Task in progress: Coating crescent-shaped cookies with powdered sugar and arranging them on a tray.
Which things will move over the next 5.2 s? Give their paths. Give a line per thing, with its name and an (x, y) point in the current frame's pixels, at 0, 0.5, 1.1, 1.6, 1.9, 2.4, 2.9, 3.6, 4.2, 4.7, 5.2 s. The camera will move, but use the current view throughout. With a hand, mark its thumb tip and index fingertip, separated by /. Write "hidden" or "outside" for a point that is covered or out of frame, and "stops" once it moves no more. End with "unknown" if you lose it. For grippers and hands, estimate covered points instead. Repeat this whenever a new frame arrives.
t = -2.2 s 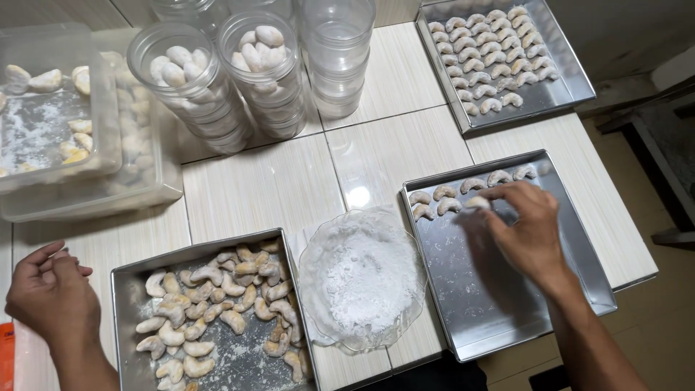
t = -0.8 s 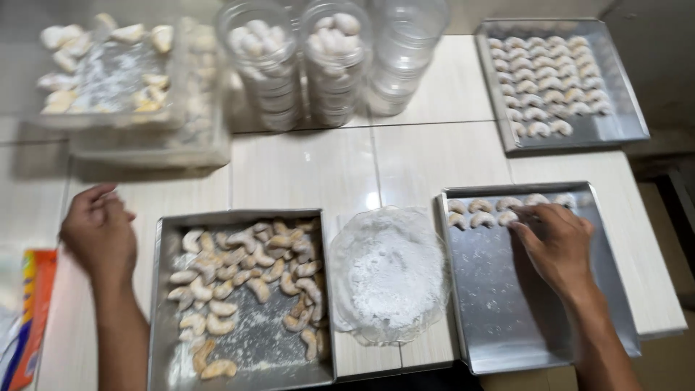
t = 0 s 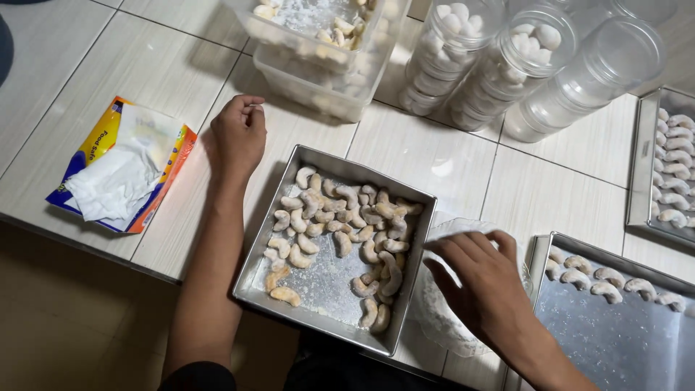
sugar-coated crescent cookie: hidden hidden (433, 227) (498, 289) (482, 289) (466, 283) (453, 288) (455, 307) (457, 299) stops
right hand: (428, 264)/(425, 251) (399, 232)/(404, 222) (431, 240)/(434, 223) (502, 294)/(500, 291) (486, 293)/(482, 287) (471, 286)/(470, 280) (459, 293)/(452, 286) (458, 326)/(452, 302) (477, 315)/(460, 294) (484, 313)/(473, 298) (482, 313)/(470, 297)

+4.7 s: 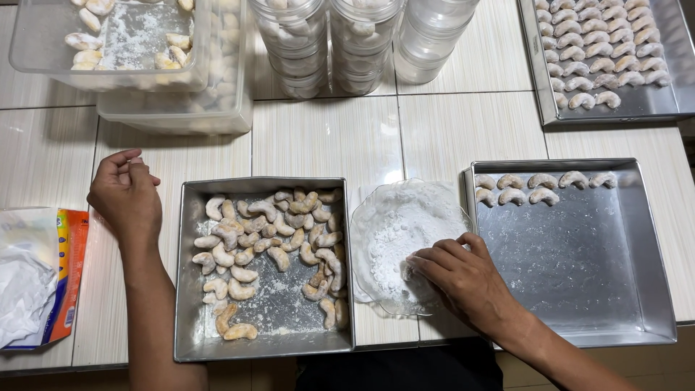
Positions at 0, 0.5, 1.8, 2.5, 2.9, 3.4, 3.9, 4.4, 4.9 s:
sugar-coated crescent cookie: (407, 268) (406, 267) (411, 253) (412, 252) (409, 253) (408, 259) (414, 258) (415, 270) (425, 270)
right hand: (427, 271)/(413, 262) (428, 271)/(412, 261) (429, 266)/(417, 252) (424, 265)/(419, 255) (437, 261)/(405, 256) (434, 255)/(416, 253) (442, 258)/(428, 258) (435, 270)/(429, 272) (445, 268)/(436, 270)

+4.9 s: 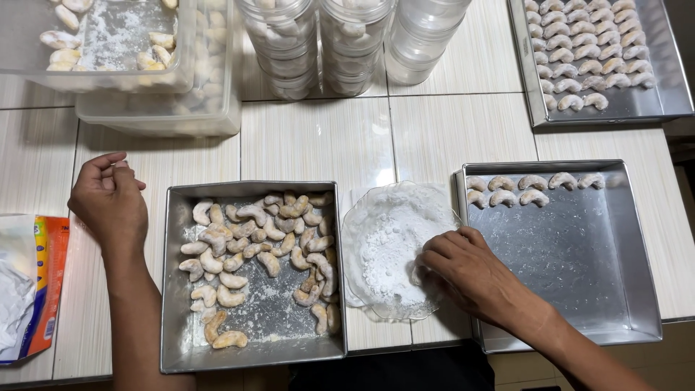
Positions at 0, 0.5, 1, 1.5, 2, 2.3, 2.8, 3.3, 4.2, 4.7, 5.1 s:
sugar-coated crescent cookie: (417, 274) (409, 264) (409, 255) (423, 253) (585, 200) (562, 200) (557, 198) (565, 195) stops
right hand: (437, 271)/(427, 273) (431, 261)/(414, 254) (424, 254)/(415, 251) (431, 258)/(425, 248) (588, 209)/(602, 184) (566, 211)/(572, 193) (566, 208)/(569, 190) (573, 207)/(577, 186) (372, 272)/(364, 275) (271, 278)/(279, 272) (265, 278)/(267, 274)

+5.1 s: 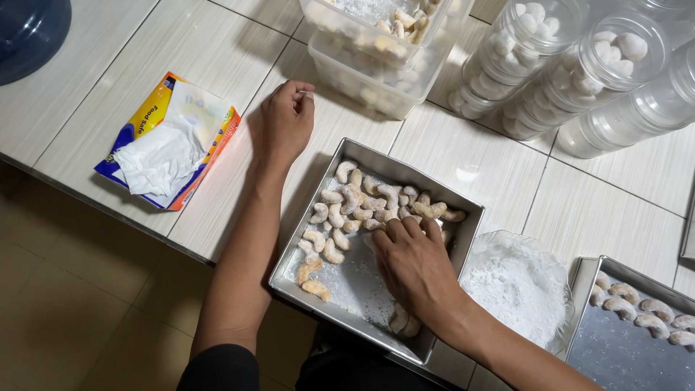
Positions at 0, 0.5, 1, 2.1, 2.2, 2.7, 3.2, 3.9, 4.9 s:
pale golden crescent cookie: (371, 242) (391, 247) (415, 252) (499, 302) (495, 309) (477, 304) (468, 319) (470, 319) (478, 313)
right hand: (381, 250)/(383, 247) (378, 262)/(375, 260) (421, 263)/(417, 247) (520, 318)/(512, 300) (514, 322)/(509, 310) (511, 316)/(493, 299) (491, 328)/(483, 318) (496, 327)/(486, 320) (509, 325)/(496, 314)

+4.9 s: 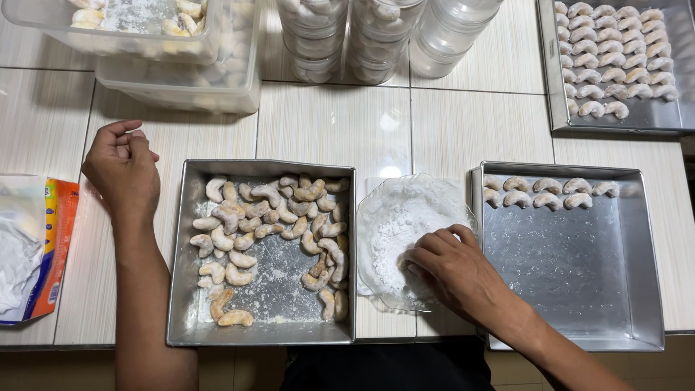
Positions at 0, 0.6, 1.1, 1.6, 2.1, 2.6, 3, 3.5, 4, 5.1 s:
pale golden crescent cookie: (404, 264) (406, 268) (410, 263) (414, 260) (422, 247) (417, 253) (411, 260) (413, 258) (416, 263) (414, 257)
right hand: (423, 266)/(410, 262) (422, 277)/(410, 265) (428, 268)/(418, 257) (439, 265)/(425, 255) (439, 259)/(433, 247) (431, 264)/(422, 251) (437, 263)/(407, 246) (437, 255)/(418, 249) (442, 261)/(437, 265) (430, 276)/(409, 269)

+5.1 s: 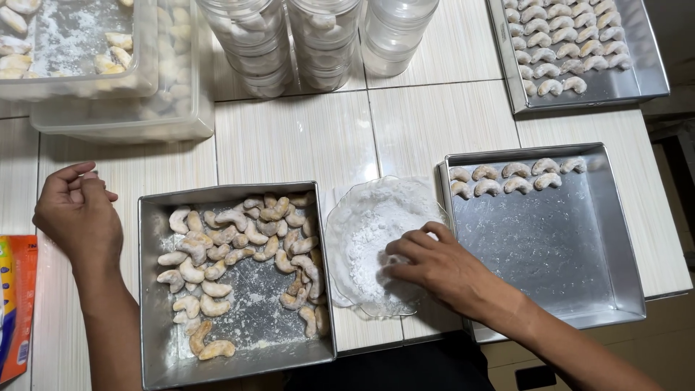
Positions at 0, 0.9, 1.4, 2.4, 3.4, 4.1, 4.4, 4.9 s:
pale golden crescent cookie: (388, 262) (412, 258) (406, 249) (461, 236) (578, 175) (576, 173) (577, 173) (561, 188)
left hand: (84, 183)/(95, 170) (85, 182)/(89, 167) (88, 185)/(89, 167) (85, 181)/(88, 167) (80, 177)/(94, 187) (85, 181)/(100, 201) (85, 180)/(90, 168) (87, 182)/(88, 167)
right hand: (406, 279)/(384, 274) (407, 257)/(403, 260) (411, 247)/(389, 239) (470, 243)/(453, 228) (581, 178)/(586, 175) (586, 172)/(582, 173) (590, 176)/(592, 176) (413, 257)/(425, 258)

